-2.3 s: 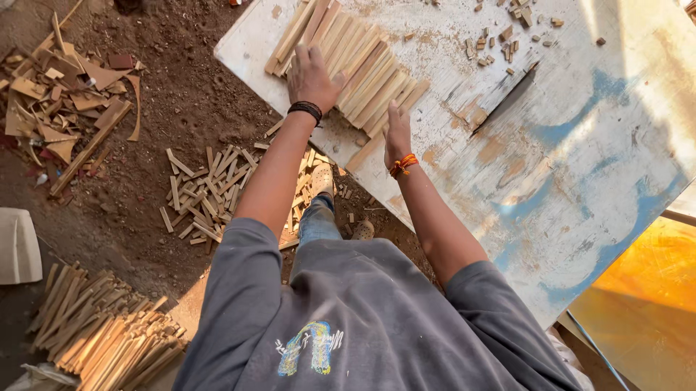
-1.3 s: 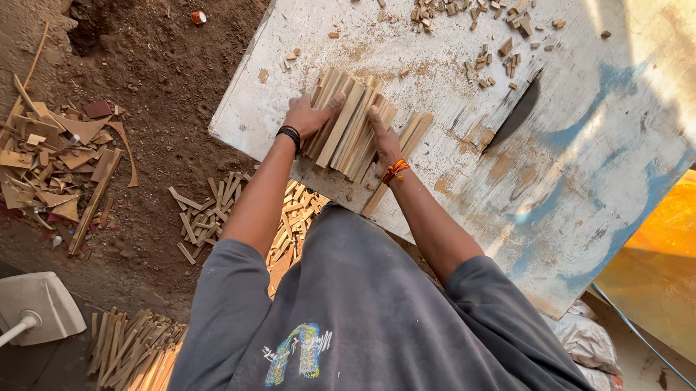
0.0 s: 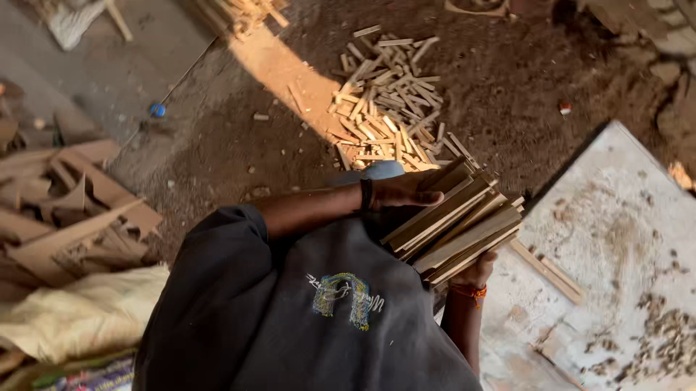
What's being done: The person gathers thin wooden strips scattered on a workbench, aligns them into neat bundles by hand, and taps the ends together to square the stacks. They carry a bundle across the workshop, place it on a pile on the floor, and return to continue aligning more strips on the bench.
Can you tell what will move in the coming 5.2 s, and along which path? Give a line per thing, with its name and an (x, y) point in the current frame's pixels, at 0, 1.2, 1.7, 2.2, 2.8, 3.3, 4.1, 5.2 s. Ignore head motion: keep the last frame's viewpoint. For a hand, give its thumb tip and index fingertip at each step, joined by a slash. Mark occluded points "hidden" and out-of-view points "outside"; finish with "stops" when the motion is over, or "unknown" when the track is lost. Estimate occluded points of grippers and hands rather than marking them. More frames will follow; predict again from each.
bundle of short wooden strips: (457, 220) outside outside outside outside outside hidden hidden
left hand: (437, 198)/(452, 180) outside outside outside outside outside outside outside
right hand: (497, 255)/(479, 220) outside outside outside outside outside outside outside

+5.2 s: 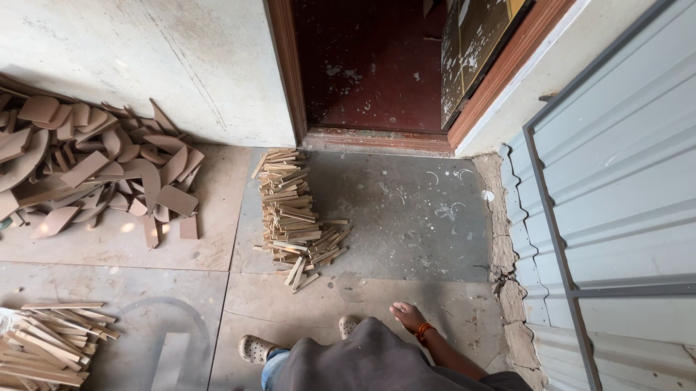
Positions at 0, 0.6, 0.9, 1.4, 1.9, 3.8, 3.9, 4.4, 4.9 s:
left hand: (268, 361)/(253, 351) (251, 351)/(235, 343) outside outside outside outside outside outside outside
right hand: (382, 301)/(388, 298) (356, 297)/(365, 296) (282, 301)/(289, 299) (136, 275)/(146, 273) outside outside unknown

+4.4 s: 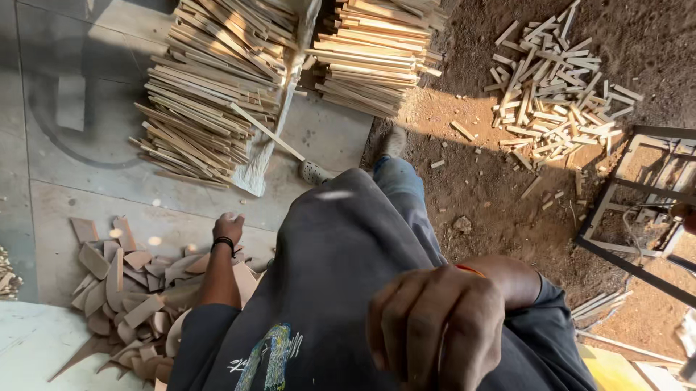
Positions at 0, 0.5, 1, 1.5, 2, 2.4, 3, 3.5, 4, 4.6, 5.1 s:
large bundle of long wooden strips: hidden hidden (336, 91) (345, 82) (347, 90) (347, 97) (468, 191) (571, 322) (689, 386) outside outside
left hand: (249, 206)/(236, 205) (247, 205)/(235, 199) (302, 126)/(298, 112) (346, 88)/(334, 69) (335, 106)/(333, 78) (337, 111)/(336, 88) (428, 186)/(433, 162) (518, 284)/(525, 266) (635, 357)/(632, 340) outside/(688, 341) outside/(677, 324)
right hand: outside (323, 347)/(287, 346) (344, 139)/(345, 139) (352, 94)/(346, 108) (348, 113)/(334, 110) (349, 119)/(334, 111) (437, 195)/(440, 182) (521, 296)/(523, 288) (628, 364)/(612, 353) outside outside

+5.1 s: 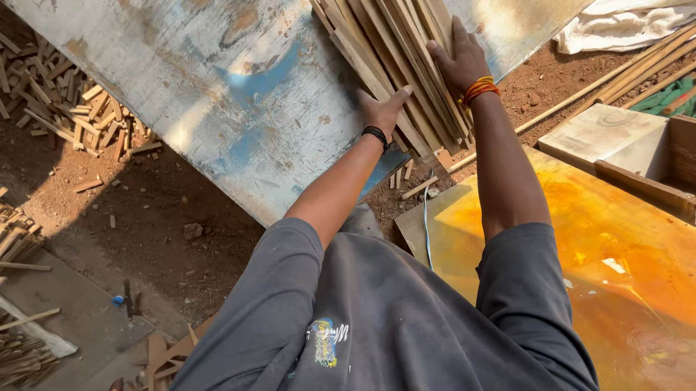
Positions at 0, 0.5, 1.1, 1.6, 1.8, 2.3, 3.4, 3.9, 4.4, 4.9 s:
large bundle of long wooden strips: (397, 60) (487, 40) (603, 57) stops
small bundle of long wooden strips: hidden (333, 113) (315, 103) (365, 86) (363, 84) (352, 86) (396, 106) (407, 99) (411, 101) (416, 92)
single wooden strip: hidden hidden hidden hidden hidden hidden (432, 118) (505, 115) hidden hidden
left hand: (410, 83)/(355, 80) (364, 123)/(329, 116) (344, 107)/(297, 98) (380, 96)/(351, 84) (367, 91)/(345, 82) (371, 99)/(325, 77) (403, 107)/(361, 82) (443, 120)/(447, 108) (413, 45)/(418, 14) (416, 111)/(376, 84)
right hand: (417, 35)/outside (441, 63)/outside (404, 81)/(427, 47) (364, 83)/(378, 58) (360, 94)/(376, 56) (355, 100)/(358, 61) (433, 92)/(426, 88) (505, 106)/(501, 99) (429, 114)/(446, 86) (441, 102)/(456, 62)

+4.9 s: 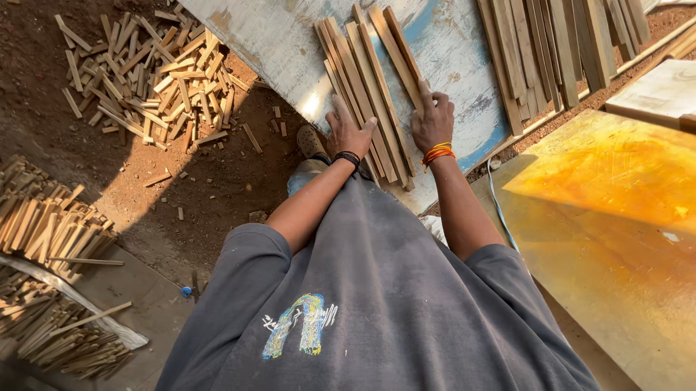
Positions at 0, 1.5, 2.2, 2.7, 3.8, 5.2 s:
small bundle of long wooden strips: (370, 96) (378, 87) (377, 93) (377, 92) (394, 86) (374, 95)
left hand: (376, 116)/(328, 88) (371, 103)/(333, 71) (377, 109)/(354, 88) (376, 114)/(352, 100) (350, 113)/(361, 112) (395, 109)/(344, 85)
right hand: (401, 104)/(413, 58) (371, 122)/(402, 70) (381, 124)/(414, 73) (379, 120)/(412, 66) (375, 142)/(413, 72) (413, 118)/(437, 74)

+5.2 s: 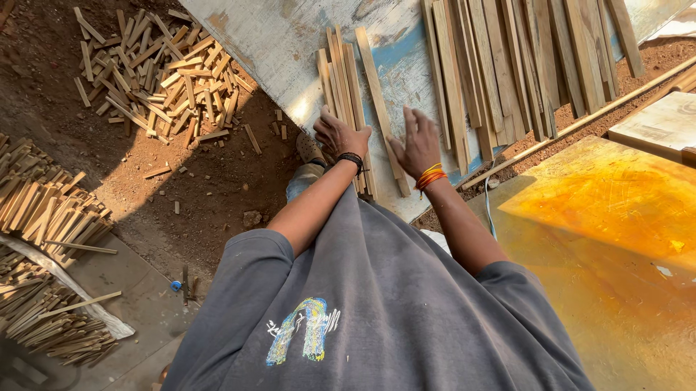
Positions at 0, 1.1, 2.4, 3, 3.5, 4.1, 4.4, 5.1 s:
small bundle of long wooden strips: (348, 109) (367, 114) (386, 140) (388, 135) (395, 121) (389, 18) (356, 2) outside
left hand: (370, 122)/(322, 97) (362, 116)/(334, 90) (352, 105)/(368, 33) (346, 121)/(365, 49) (353, 109)/(363, 33) (225, 112)/(208, 87) (197, 109)/(192, 86) (230, 82)/(233, 69)
right hand: (385, 133)/(406, 92) (358, 166)/(393, 114) (363, 152)/(414, 127) (367, 146)/(417, 115) (369, 132)/(421, 99) (361, 34)/outside (336, 26)/outside (371, 13)/outside

